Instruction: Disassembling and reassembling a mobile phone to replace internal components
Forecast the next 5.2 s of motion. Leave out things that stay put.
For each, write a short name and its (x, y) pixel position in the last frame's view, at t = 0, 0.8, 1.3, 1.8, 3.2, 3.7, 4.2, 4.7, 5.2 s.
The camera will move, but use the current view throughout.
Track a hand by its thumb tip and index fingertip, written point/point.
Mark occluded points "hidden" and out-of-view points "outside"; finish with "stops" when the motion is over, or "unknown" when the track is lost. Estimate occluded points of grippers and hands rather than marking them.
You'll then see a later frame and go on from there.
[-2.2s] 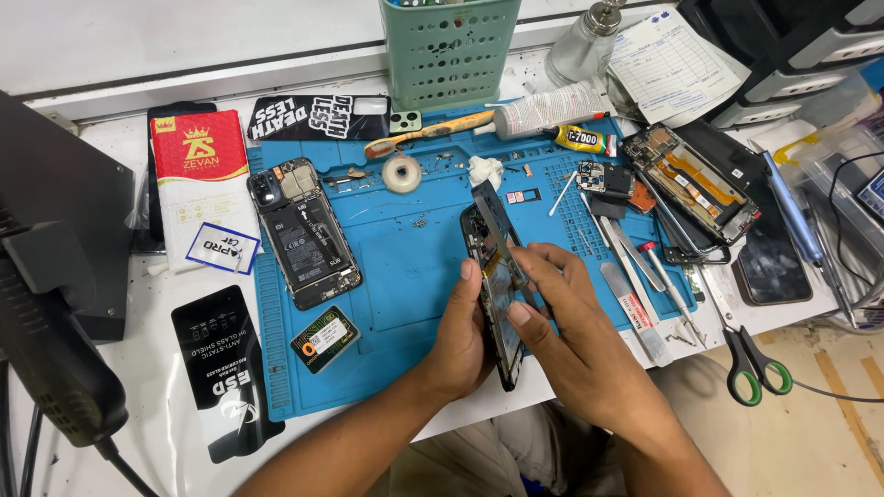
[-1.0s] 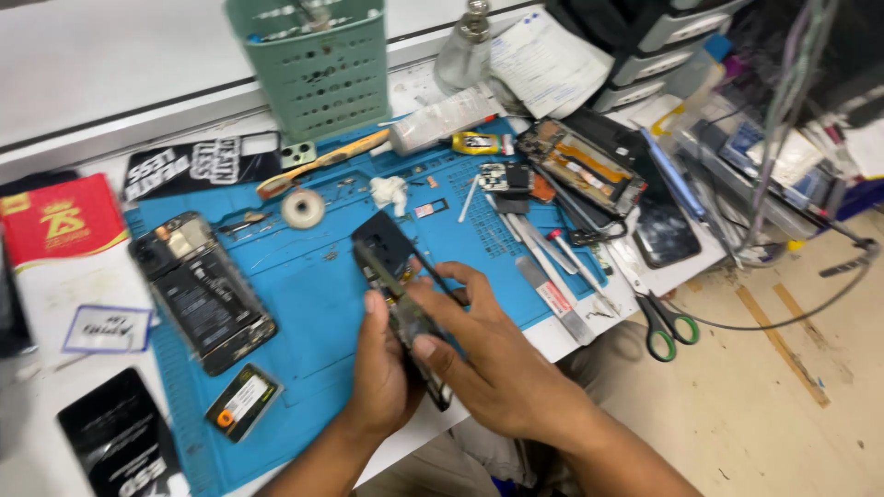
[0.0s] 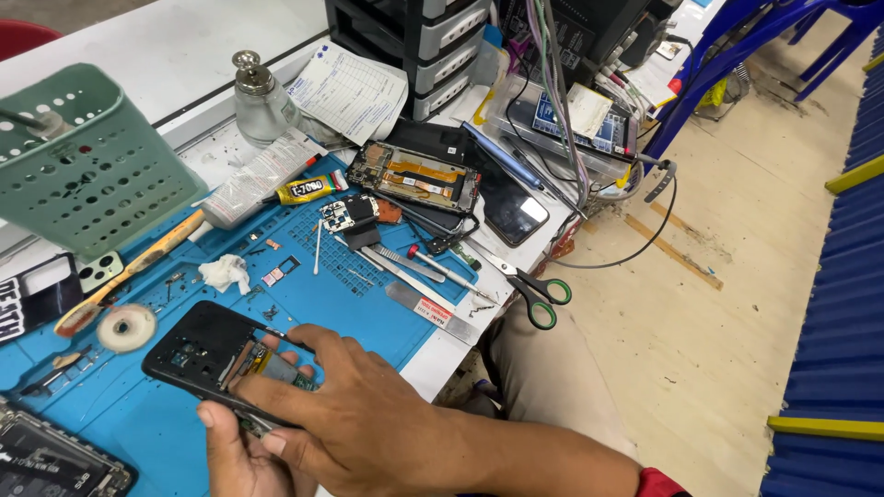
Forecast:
black smartphone with exposed battery: (251, 387) (262, 409) (251, 411) (259, 403) (284, 391) (242, 391) (178, 397) stops
black plastic phone frame: (257, 367) (239, 395) (231, 405) (245, 401) (286, 378) (244, 386) (179, 395) stops
left hand: (200, 406)/(264, 351) (215, 397)/(277, 332) (209, 399)/(266, 335) (205, 399)/(287, 342) (259, 380)/(293, 345) (200, 393)/(253, 342) (104, 423)/(179, 354) (104, 426)/(198, 357) (92, 431)/(187, 347)
right hand: (274, 441)/(235, 382) (256, 436)/(230, 382) (249, 454)/(243, 364) (262, 458)/(272, 352) (289, 466)/(298, 345) (312, 441)/(312, 348) (296, 461)/(290, 450) (282, 480)/(270, 457) (290, 459)/(273, 457)

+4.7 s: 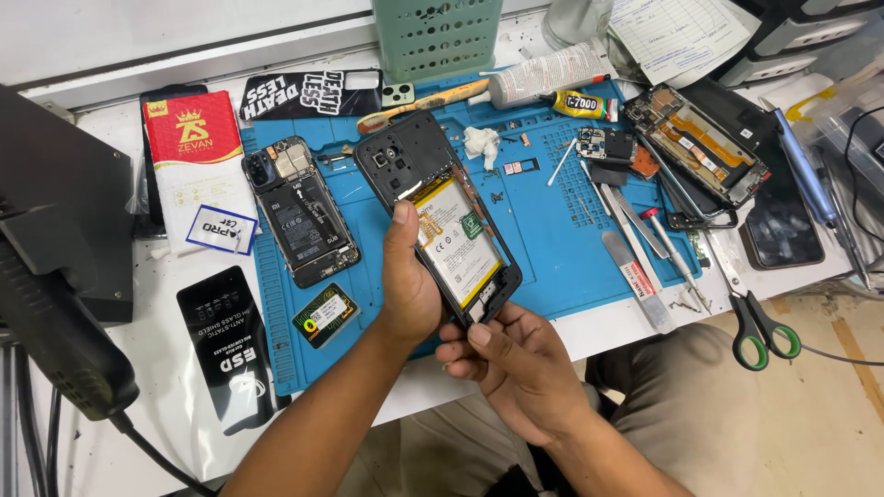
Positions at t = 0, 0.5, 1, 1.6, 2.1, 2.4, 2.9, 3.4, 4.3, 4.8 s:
black smartphone with exposed battery: (438, 221) (438, 220) (445, 224) (469, 236) (474, 238) (497, 250) (507, 266) (525, 293) stops
black plastic phone frame: (439, 218) (439, 218) (446, 221) (469, 234) (474, 235) (497, 248) (507, 263) (525, 291) stops
left hand: (401, 207)/(471, 196) (396, 205)/(469, 183) (398, 206)/(477, 171) (422, 203)/(516, 197) (429, 201)/(521, 209) (460, 210)/(539, 242) (474, 220)/(556, 240) (509, 264)/(576, 276) (495, 223)/(533, 281) (500, 226)/(541, 276)
right hand: (475, 331)/(463, 309) (481, 320)/(461, 311) (501, 320)/(476, 306) (529, 330)/(500, 312) (539, 325)/(514, 342) (545, 300)/(528, 314) (593, 262)/(565, 283) (590, 214)/(555, 207) (585, 249)/(570, 290) (582, 250)/(572, 287)

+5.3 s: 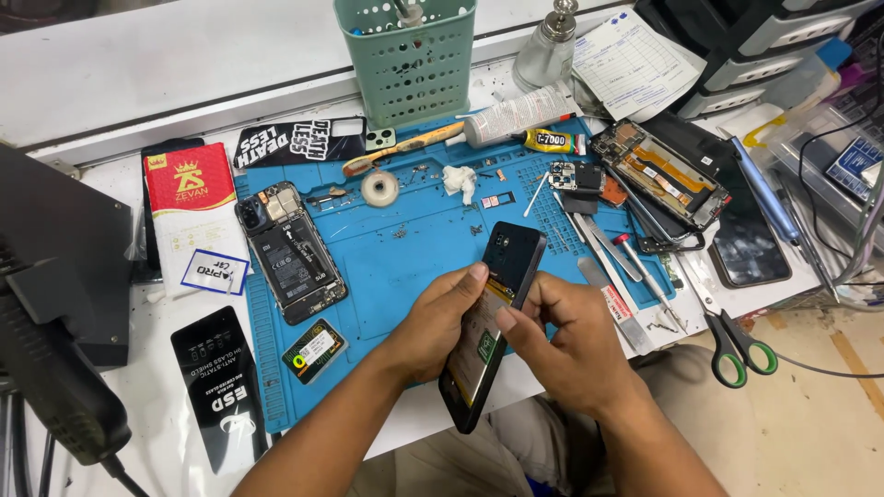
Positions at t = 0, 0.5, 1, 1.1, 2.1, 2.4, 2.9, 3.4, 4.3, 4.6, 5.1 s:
black smartphone with exposed battery: (490, 326) (490, 330) (490, 323) (490, 315) (493, 326) (495, 335) (499, 336) (499, 283) (521, 298) (521, 295) (538, 296)
black plastic phone frame: (495, 326) (495, 330) (494, 324) (494, 315) (497, 325) (499, 335) (503, 336) (503, 274) (524, 294) (525, 291) (538, 297)
left hand: (482, 266)/(493, 296) (487, 268)/(488, 309) (480, 262)/(486, 299) (472, 255)/(490, 284) (480, 273)/(521, 286) (488, 273)/(514, 307) (489, 277)/(517, 308) (478, 285)/(475, 270) (501, 310)/(517, 294) (499, 306)/(524, 285) (507, 313)/(534, 290)
right hand: (503, 311)/(538, 337) (490, 322)/(532, 354) (493, 317)/(529, 352) (508, 305)/(538, 343) (545, 297)/(520, 320) (539, 311)/(526, 340) (551, 312)/(533, 339) (545, 247)/(518, 233) (568, 282)/(532, 273) (578, 276)/(542, 261) (610, 274)/(577, 254)

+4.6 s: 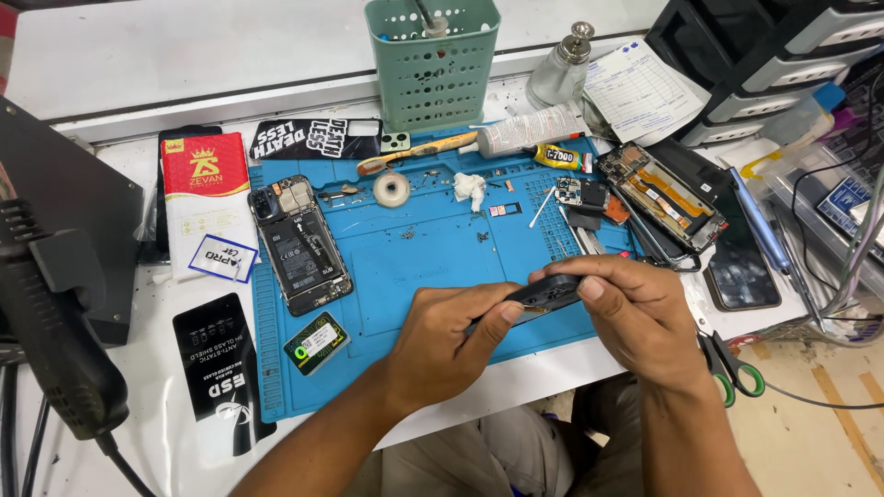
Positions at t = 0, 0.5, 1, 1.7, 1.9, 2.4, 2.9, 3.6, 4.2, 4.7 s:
black smartphone with exposed battery: (532, 301) (546, 304) (559, 314) (563, 312) (558, 308) (552, 302) (573, 289) (567, 321) (530, 285) (532, 284)
black plastic phone frame: (536, 297) (546, 305) (563, 321) (566, 318) (560, 309) (552, 304) (573, 292) (578, 327) hidden hidden
left hand: (512, 308)/(535, 291) (517, 317)/(543, 297) (538, 345)/(543, 309) (538, 343)/(545, 307) (519, 332)/(537, 304) (515, 327)/(537, 291) (520, 322)/(543, 274) (541, 376)/(550, 279) (542, 345)/(516, 253) (543, 343)/(526, 252)
right hand: (587, 286)/(553, 270) (616, 287)/(585, 267) (585, 323)/(584, 297) (584, 319)/(590, 295) (580, 311)/(593, 287) (575, 299)/(594, 281) (598, 286)/(620, 265) (606, 316)/(614, 277) (544, 314)/(532, 220) (550, 310)/(528, 234)

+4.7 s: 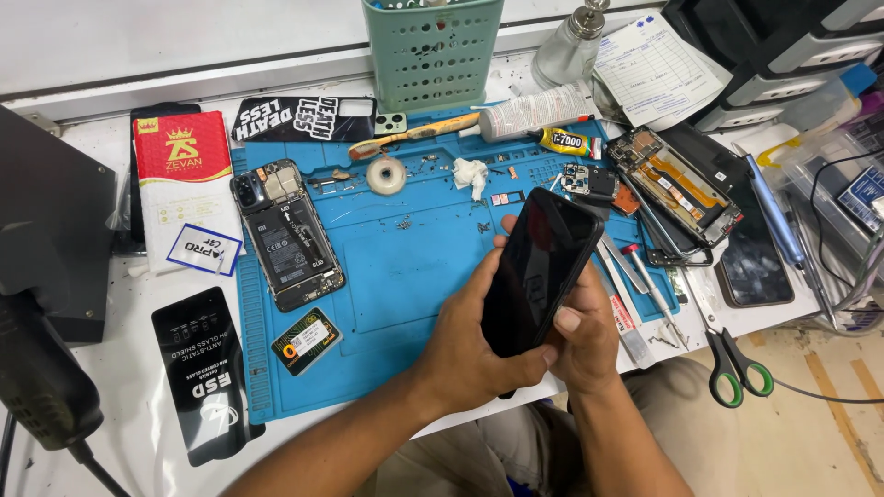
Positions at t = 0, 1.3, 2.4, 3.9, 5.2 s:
black smartphone with exposed battery: (539, 283) (546, 289) (544, 289) (532, 364) (542, 355)
left hand: (550, 349)/(532, 248) (568, 352)/(547, 267) (565, 352)/(541, 257) (515, 320)/(589, 395) (529, 340)/(576, 378)
right hand: (559, 313)/(534, 227) (571, 317)/(539, 241) (569, 318)/(536, 246) (544, 308)/(542, 294) (613, 291)/(589, 301)

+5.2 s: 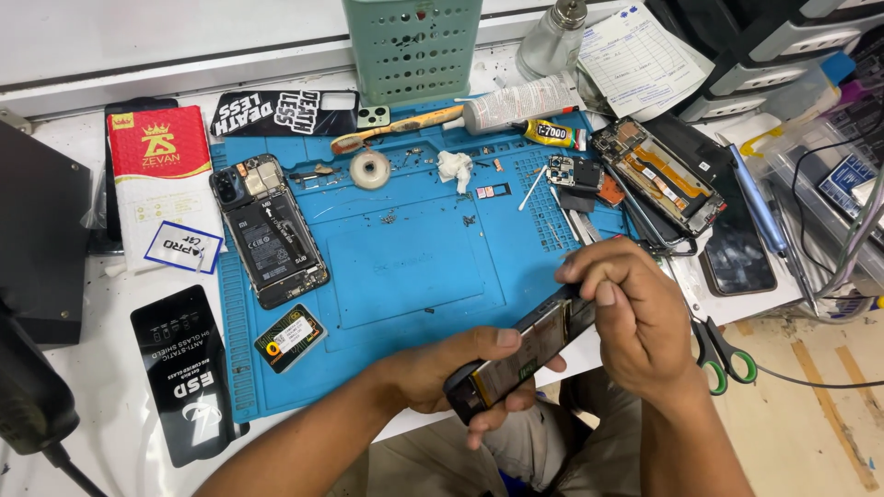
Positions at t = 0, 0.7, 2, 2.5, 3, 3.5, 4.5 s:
black smartphone with exposed battery: (528, 348) (529, 334) (528, 325) (529, 284) (527, 276) (537, 285) (496, 248)
left hand: (514, 334)/(563, 371) (535, 358)/(529, 355) (545, 368)/(536, 340) (545, 356)/(499, 270) (541, 347)/(493, 267) (548, 355)/(502, 265) (525, 317)/(447, 225)
right hand: (595, 283)/(573, 293) (584, 309)/(571, 298) (567, 318)/(552, 314) (567, 314)/(575, 307) (571, 312)/(573, 303) (621, 288)/(616, 287) (583, 396)/(552, 390)

